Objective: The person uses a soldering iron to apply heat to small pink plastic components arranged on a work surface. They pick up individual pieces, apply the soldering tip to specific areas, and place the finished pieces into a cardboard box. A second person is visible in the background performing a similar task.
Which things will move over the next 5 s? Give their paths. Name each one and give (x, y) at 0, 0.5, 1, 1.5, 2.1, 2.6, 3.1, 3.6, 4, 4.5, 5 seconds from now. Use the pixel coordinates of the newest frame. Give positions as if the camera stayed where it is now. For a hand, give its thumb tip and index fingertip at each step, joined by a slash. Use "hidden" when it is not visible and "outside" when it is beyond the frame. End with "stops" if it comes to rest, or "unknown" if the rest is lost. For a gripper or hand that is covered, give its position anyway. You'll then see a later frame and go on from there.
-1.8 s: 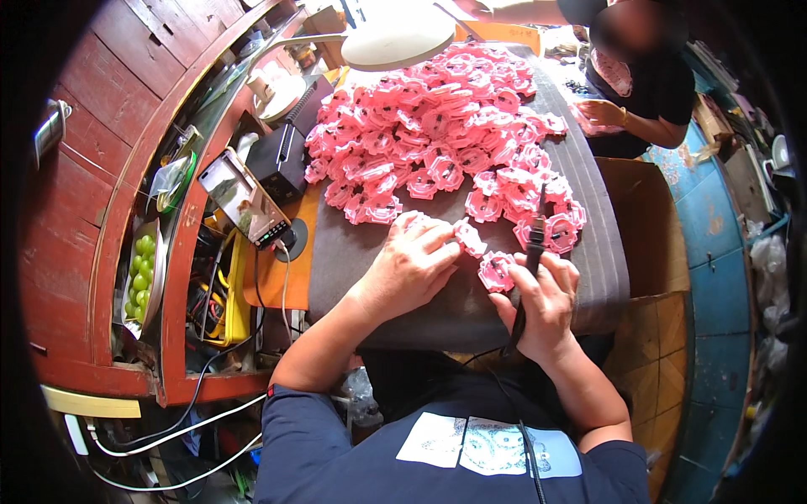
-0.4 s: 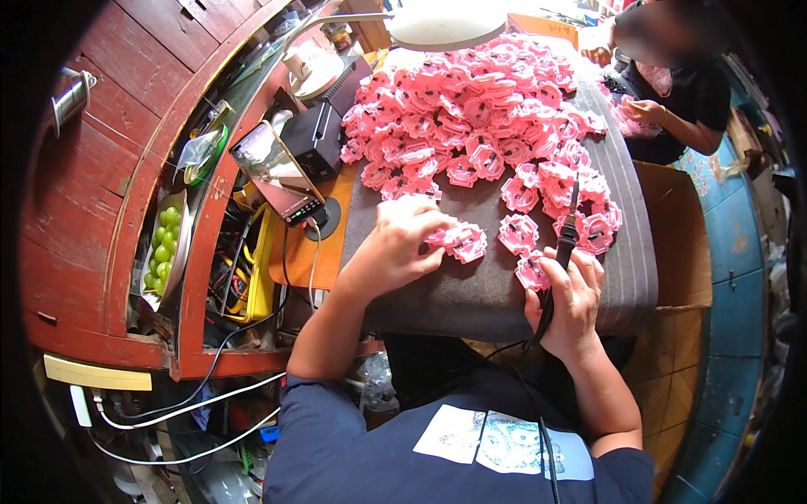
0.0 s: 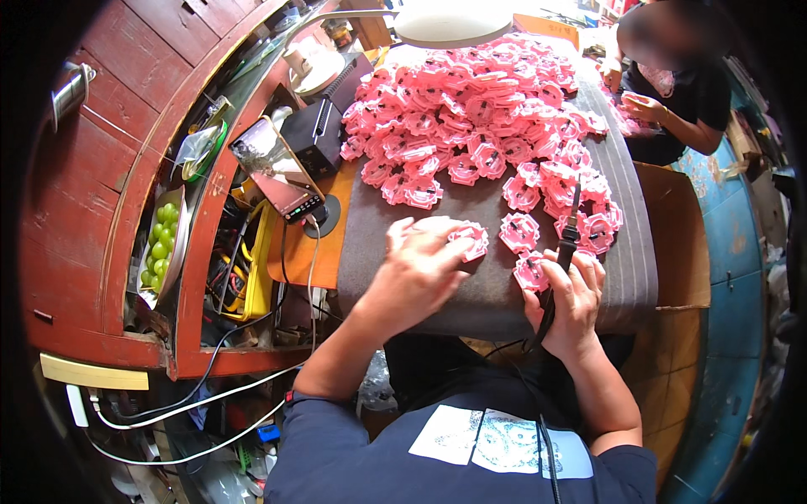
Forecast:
pink plastic shell: (419, 247) (389, 265) stops
pink plastic shell: (469, 239) (425, 255) stops
pink plastic shell: (518, 232) (522, 232) (469, 262) stops
pink plastic shell: hidden hidden hidden hidden hidden (417, 182) (421, 215) (427, 207) stops
pink plastic shell: hidden hidden hidden hidden hidden hidden (435, 168) (438, 166) (389, 185) (388, 193) (386, 201)
pink plastic shell: hidden hidden hidden hidden hidden hidden hidden hidden (465, 170) (465, 170) (465, 197)
left hand: (457, 276)/(467, 245) (499, 270)/(509, 238) (456, 266)/(458, 233) (460, 250)/(456, 225) (428, 212)/(419, 190) (424, 198)/(422, 171) (421, 212)/(416, 198) (435, 178)/(436, 159) (378, 175)/(377, 166) (448, 207)/(449, 187) (459, 205)/(461, 192)

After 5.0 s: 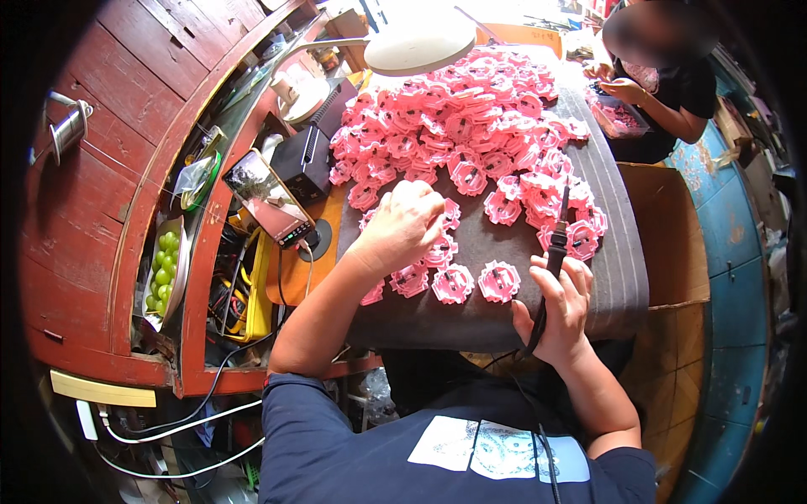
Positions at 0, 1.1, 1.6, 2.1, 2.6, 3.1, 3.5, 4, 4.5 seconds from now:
black soldering iron: (556, 249) (596, 222) (601, 247) (601, 260) (608, 221) (624, 251) (624, 246) (594, 242) (592, 165)
pink plastic shell: hidden hidden (581, 262) (568, 284) stops
pink plastic shell: hidden (568, 246) (543, 248) (531, 256) stops
pink plastic shell: hidden hidden (591, 220) (591, 220) (592, 231) (603, 264) (601, 273) (605, 272) (608, 270)
pink plastic shell: hidden hidden hidden hidden (556, 207) (578, 244) stops
left hand: (442, 222)/(442, 209) (537, 271)/(558, 254) (517, 255)/(530, 247) (508, 256)/(529, 248) (530, 237)/(560, 219) (546, 255)/(582, 245) (530, 238)/(564, 218) (524, 236)/(551, 218) (524, 196)/(533, 184)
right hand: (515, 301)/(533, 269) (557, 276)/(579, 233) (565, 292)/(580, 257) (561, 305)/(581, 273) (564, 278)/(591, 230) (573, 307)/(605, 257) (568, 304)/(601, 257) (552, 296)/(577, 251) (593, 213)/(581, 178)

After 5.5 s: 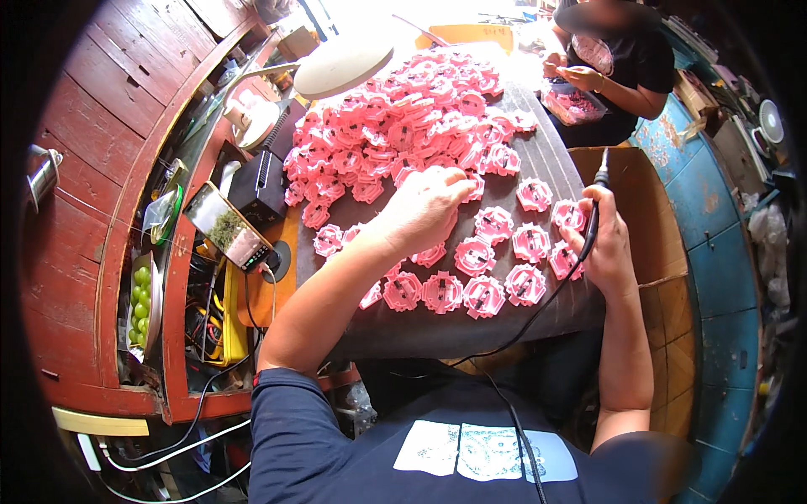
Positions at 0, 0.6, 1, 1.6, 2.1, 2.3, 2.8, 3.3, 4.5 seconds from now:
black soldering iron: (600, 186) (552, 179) (585, 193) (599, 198) (623, 228) (629, 236) (654, 283) (624, 300) (613, 258)
thin solder wire: hidden hidden hidden hidden hidden hidden (283, 349) (357, 361) (489, 198)
pink plastic shell: hidden (409, 178) (417, 184) (415, 198) stops
left hand: (452, 208)/(470, 193) (419, 213)/(438, 206) (403, 197)/(415, 182) (393, 220)/(397, 200) (240, 243)/(218, 227) (200, 248)/(211, 244) (290, 363)/(288, 362) (363, 372)/(360, 376) (454, 232)/(458, 218)
right hand: (566, 230)/(586, 194) (532, 234)/(538, 193) (555, 243)/(569, 209) (568, 250)/(582, 215) (586, 275)/(606, 240) (593, 284)/(612, 248) (637, 313)/(645, 286) (603, 336)/(610, 310) (636, 313)/(624, 249)

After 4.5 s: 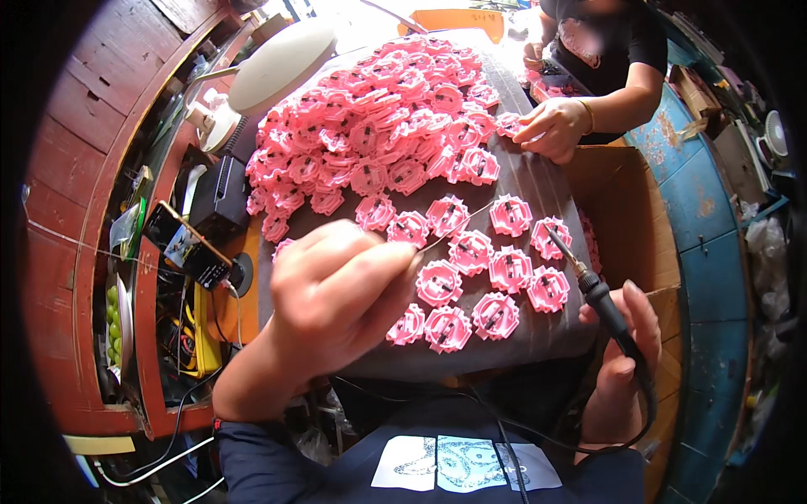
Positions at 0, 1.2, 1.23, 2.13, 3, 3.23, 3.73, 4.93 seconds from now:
black soldering iron: (600, 300) (568, 254) (567, 254) (567, 252) (573, 263) (571, 263) (571, 263) (562, 258)
thin solder wire: (451, 231) (495, 222) (495, 222) (498, 219) (500, 230) (500, 231) (500, 231) (492, 230)
left hand: (408, 270)/(410, 259) (468, 249)/(469, 235) (468, 249)/(468, 236) (469, 245)/(471, 233) (474, 254)/(477, 238) (474, 256)/(477, 240) (476, 255)/(478, 242) (468, 254)/(464, 245)
right hand: (619, 369)/(615, 287) (568, 273)/(580, 253) (568, 274)/(581, 254) (570, 276)/(581, 253) (577, 282)/(588, 264) (576, 284)/(586, 264) (576, 285)/(586, 265) (564, 280)/(575, 259)

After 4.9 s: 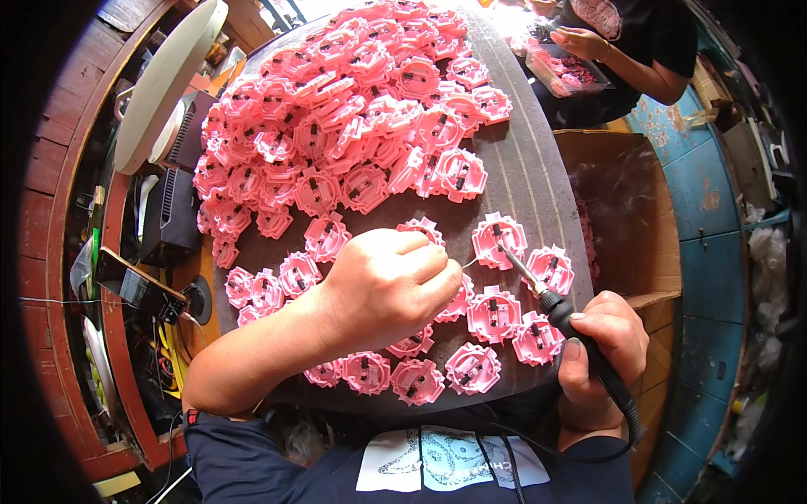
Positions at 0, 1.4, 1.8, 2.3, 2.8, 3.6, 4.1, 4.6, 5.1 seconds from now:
black soldering iron: (560, 311) (564, 310) (599, 335) (604, 346) (601, 344) (605, 349) (597, 358) (603, 357) (593, 351)
thin solder wire: (474, 261) (475, 262) (514, 273) (535, 283) (538, 282) (533, 291) (534, 297) (533, 297) (528, 290)
left hand: (442, 290)/(436, 283) (442, 291)/(448, 277) (464, 307)/(492, 283) (492, 311)/(519, 291) (494, 310)/(519, 289) (484, 317)/(511, 297) (493, 324)/(518, 301) (492, 324)/(516, 301) (486, 316)/(508, 294)
right hand: (559, 337)/(576, 317) (563, 336)/(581, 314) (596, 366)/(615, 350) (600, 373)/(618, 358) (596, 369)/(616, 352) (600, 377)/(620, 361) (592, 383)/(612, 367) (595, 385)/(617, 367) (585, 377)/(609, 360)

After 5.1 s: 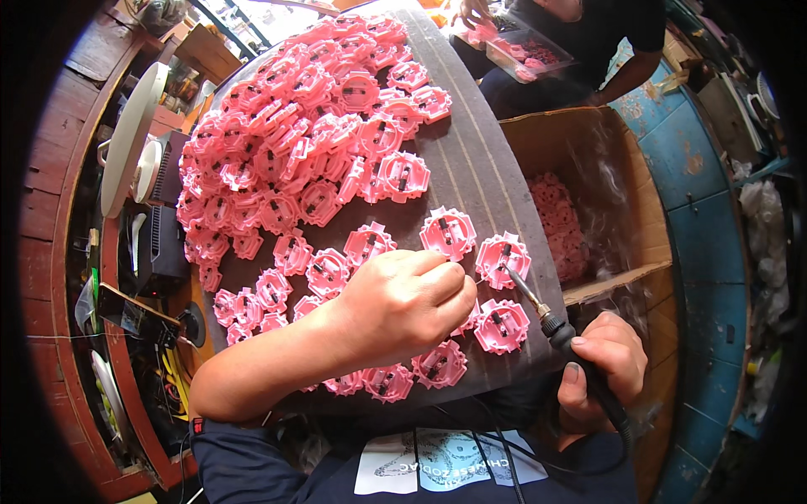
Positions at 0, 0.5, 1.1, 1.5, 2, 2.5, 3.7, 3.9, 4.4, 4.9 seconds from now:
black soldering iron: (560, 334) (554, 332) (554, 332) (571, 376) (563, 385) (564, 381) (569, 393) (567, 392) (570, 395) (559, 397)
thin solder wire: (485, 278) (485, 275) (485, 275) (488, 313) (493, 324) (496, 321) (503, 333) (505, 333) (496, 335) (491, 336)
left hand: (447, 310)/(463, 285) (449, 303)/(462, 283) (446, 303)/(460, 284) (448, 343)/(474, 320) (454, 356)/(473, 333) (454, 352)/(476, 330) (458, 364)/(487, 338) (461, 364)/(489, 336) (455, 363)/(483, 338) (453, 363)/(477, 340)
right hand: (555, 362)/(579, 341) (552, 360)/(571, 340) (553, 362)/(574, 339) (568, 401)/(587, 382) (559, 410)/(577, 392) (561, 409)/(578, 388) (566, 419)/(585, 402) (565, 418)/(582, 402) (568, 420)/(584, 405) (556, 421)/(572, 406)

